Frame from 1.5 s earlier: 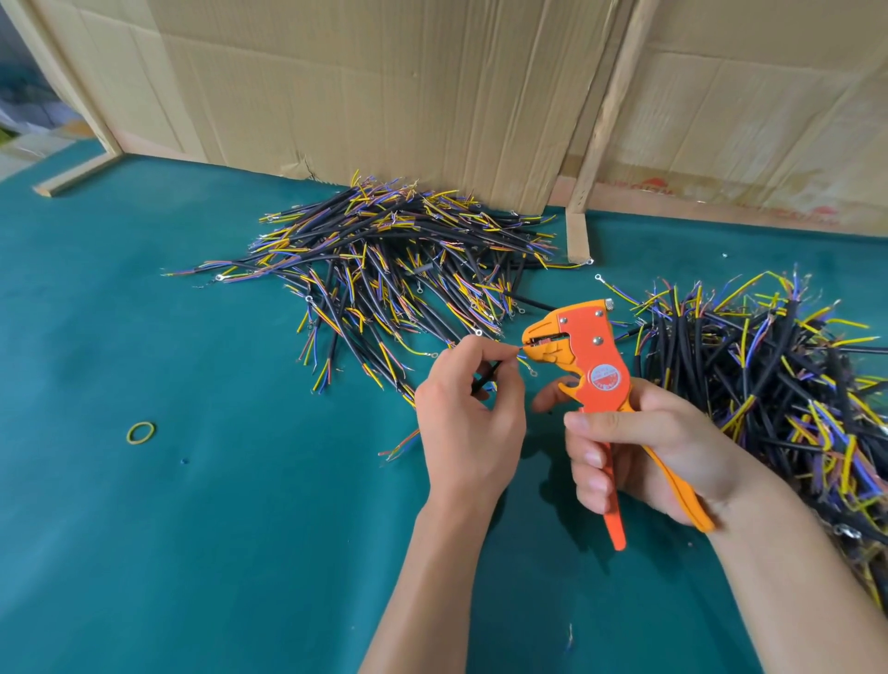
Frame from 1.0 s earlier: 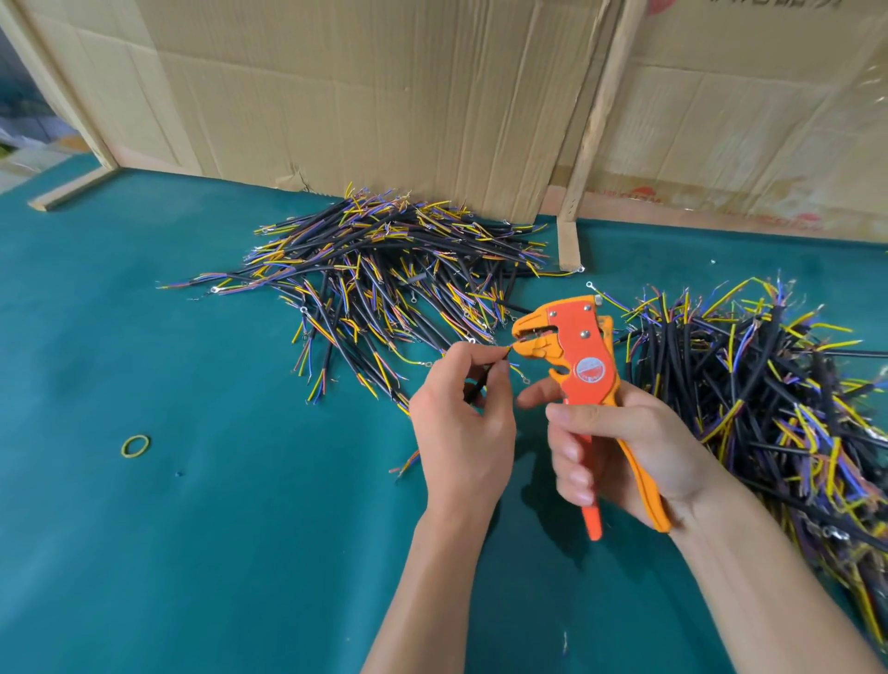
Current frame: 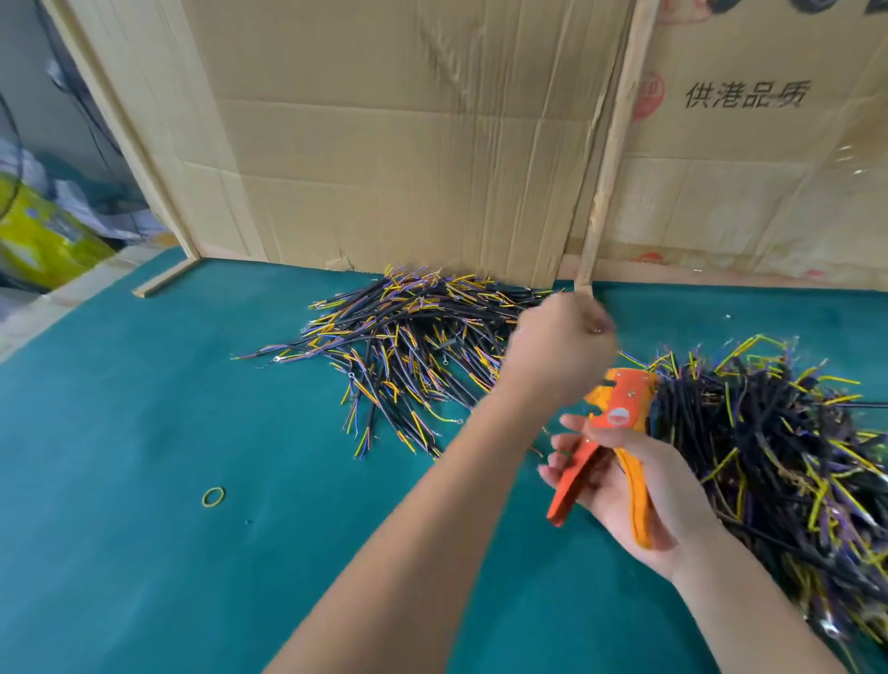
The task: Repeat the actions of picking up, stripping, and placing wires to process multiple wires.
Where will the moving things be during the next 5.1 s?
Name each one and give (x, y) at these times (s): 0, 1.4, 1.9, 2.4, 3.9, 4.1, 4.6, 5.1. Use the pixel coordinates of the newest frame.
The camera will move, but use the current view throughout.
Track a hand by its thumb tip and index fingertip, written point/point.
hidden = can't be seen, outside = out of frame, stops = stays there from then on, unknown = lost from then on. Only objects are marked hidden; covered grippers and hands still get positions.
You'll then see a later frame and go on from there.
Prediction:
orange wire stripper: (619, 422) (674, 394) (711, 392) (703, 393) (631, 412) (630, 413) (610, 421) (617, 415)
black cable with colored leads: hidden (564, 461) (567, 467) (587, 485) (532, 474) (533, 475) (528, 470) (534, 484)
left hand: (600, 339)/(610, 334) (555, 482)/(561, 474) (549, 500)/(559, 502) (580, 517)/(581, 502) (545, 418)/(565, 408) (545, 414)/(549, 397) (539, 405)/(536, 403) (551, 417)/(535, 413)
right hand: (583, 438)/(559, 428) (653, 413)/(594, 386) (697, 397)/(618, 366) (689, 398)/(612, 367) (595, 435)/(554, 406) (595, 434)/(556, 403) (577, 444)/(542, 410) (592, 434)/(546, 400)

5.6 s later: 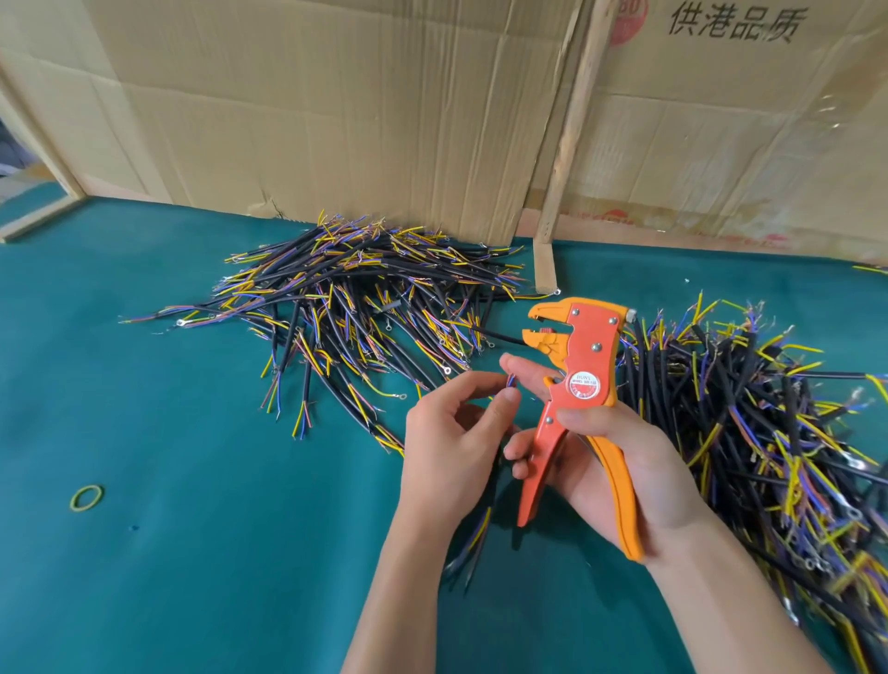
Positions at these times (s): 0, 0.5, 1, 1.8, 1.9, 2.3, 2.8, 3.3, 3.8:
orange wire stripper: (583, 391) (575, 396) (566, 396) (562, 398) (560, 398) (565, 395) (558, 397) (559, 400) (555, 415)
black cable with colored leads: (493, 470) (466, 469) (465, 462) (459, 459) (460, 459) (462, 460) (456, 465) (444, 450) (449, 453)
left hand: (512, 391)/(513, 396) (491, 388)/(478, 394) (484, 386)/(475, 402) (474, 379)/(473, 384) (474, 379)/(477, 361) (483, 390)/(491, 383) (477, 384)/(485, 380) (461, 376)/(455, 386) (464, 384)/(479, 383)
right hand: (557, 416)/(507, 368) (545, 423)/(499, 380) (541, 420)/(501, 378) (537, 428)/(492, 387) (532, 434)/(490, 388) (535, 428)/(492, 386) (530, 425)/(488, 389) (534, 429)/(501, 407) (524, 465)/(497, 434)

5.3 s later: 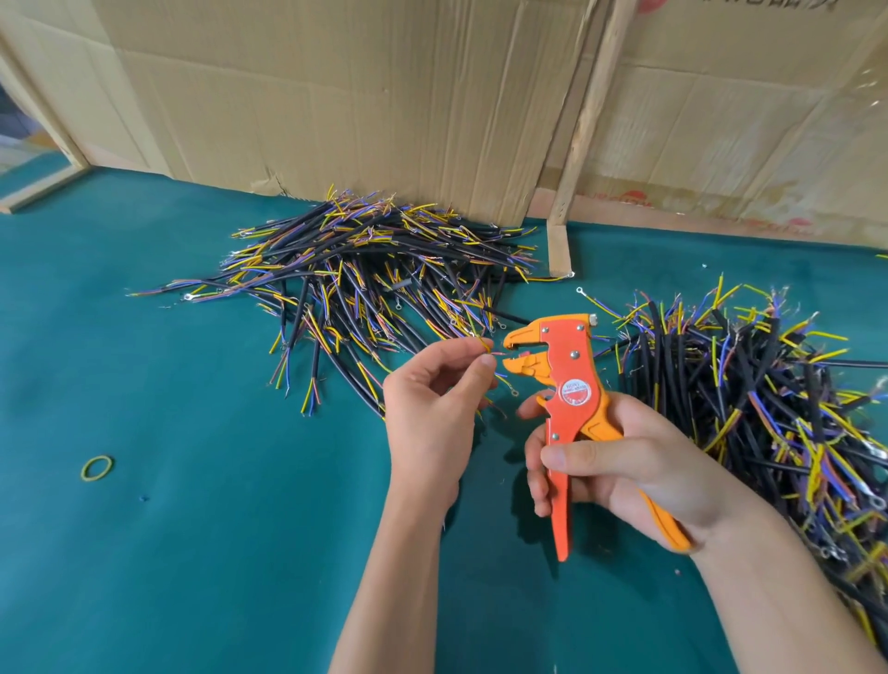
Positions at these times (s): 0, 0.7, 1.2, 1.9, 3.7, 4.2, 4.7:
orange wire stripper: (574, 397) (587, 385) (574, 396) (580, 401) (574, 399) (584, 389) (610, 380)
black cable with colored leads: (459, 438) (461, 437) (461, 438) (464, 441) (463, 397) (505, 378) hidden
left hand: (486, 360)/(489, 352) (490, 362)/(495, 354) (485, 361)/(488, 354) (500, 367)/(491, 356) (486, 378)/(470, 356) (529, 355)/(515, 332) (540, 294)/(531, 290)
right hand: (538, 462)/(519, 419) (533, 413)/(518, 409) (539, 459)/(524, 423) (539, 457)/(530, 436) (524, 450)/(545, 445) (548, 413)/(508, 384) (565, 397)/(557, 393)

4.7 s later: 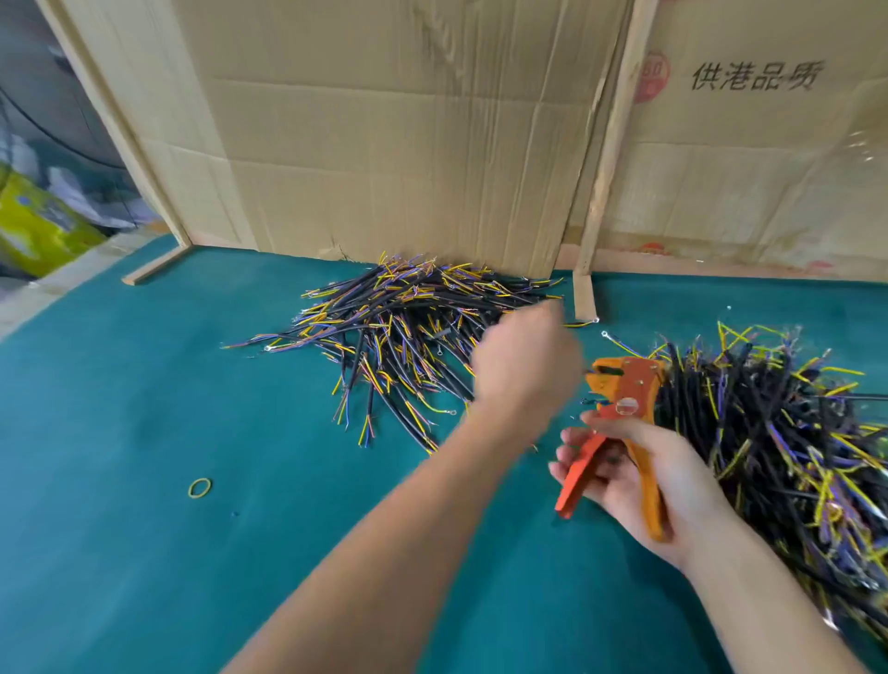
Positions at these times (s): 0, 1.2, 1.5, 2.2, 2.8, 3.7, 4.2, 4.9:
orange wire stripper: (626, 413) (643, 380) (627, 390) (600, 400) (592, 408) (632, 397) (607, 415) (609, 418)
black cable with colored leads: hidden (523, 461) (524, 486) (496, 479) (521, 482) (542, 461) (514, 436) (515, 440)
left hand: (560, 339)/(554, 336) (522, 479)/(523, 474) (528, 508)/(528, 489) (495, 486)/(507, 480) (535, 475)/(525, 478) (538, 385)/(543, 384) (524, 373)/(534, 372) (530, 378)/(543, 376)
right hand: (586, 429)/(579, 425) (615, 406)/(571, 379) (598, 420)/(559, 393) (580, 435)/(539, 385) (576, 436)/(529, 404) (608, 425)/(569, 390) (572, 443)/(548, 415) (567, 437)/(543, 424)

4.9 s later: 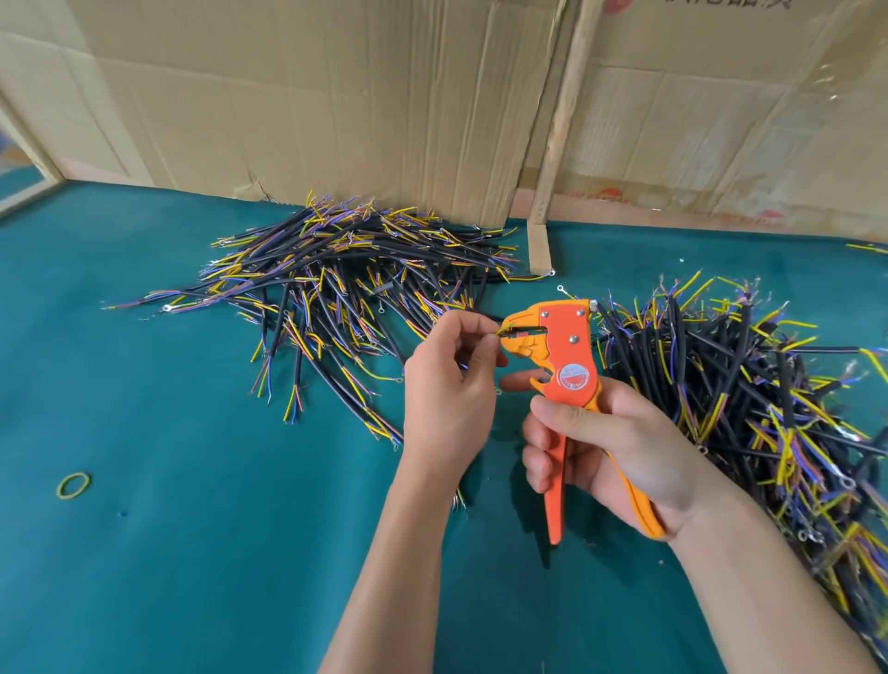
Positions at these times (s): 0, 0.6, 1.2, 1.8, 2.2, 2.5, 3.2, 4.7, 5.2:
black cable with colored leads: (466, 410) (466, 407) (467, 408) (467, 411) (467, 411) (464, 411) (464, 402) (465, 389) (463, 389)
right hand: (527, 407)/(498, 392) (531, 416)/(501, 389) (529, 412)/(500, 391) (529, 411)/(500, 395) (531, 411)/(506, 396) (532, 397)/(503, 379) (530, 431)/(501, 415) (516, 434)/(499, 425) (526, 435)/(501, 423)

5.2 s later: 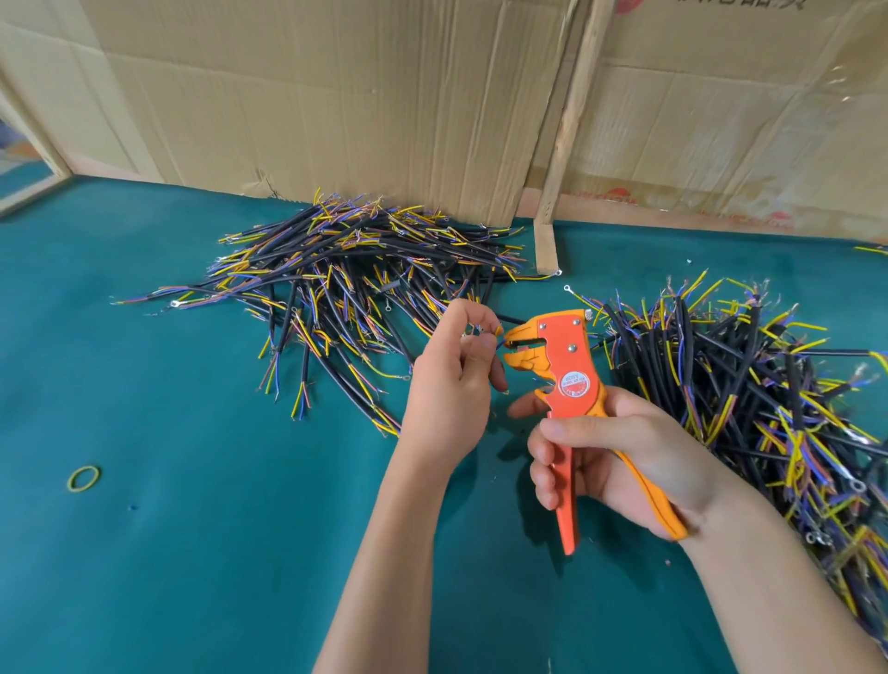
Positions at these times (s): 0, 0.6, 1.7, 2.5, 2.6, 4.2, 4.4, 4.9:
orange wire stripper: (574, 391) (587, 372) (596, 366) (581, 387) (581, 387) (583, 379) (611, 370) (633, 352)
black cable with colored leads: (470, 386) (477, 384) (469, 372) (465, 366) (466, 366) hidden hidden hidden
black cable with colored leads: hidden hidden hidden hidden hidden hidden (431, 373) (458, 341)
left hand: (481, 339)/(497, 338) (500, 352)/(508, 350) (511, 368)/(497, 352) (496, 356)/(492, 345) (496, 357)/(491, 344) (558, 290)/(548, 284) (413, 340)/(383, 348) (462, 353)/(461, 375)
right hand: (534, 433)/(509, 421) (546, 406)/(514, 371) (552, 399)/(529, 361) (535, 420)/(504, 408) (534, 415)/(505, 408) (533, 403)/(517, 398) (571, 376)/(551, 362) (583, 368)/(564, 343)

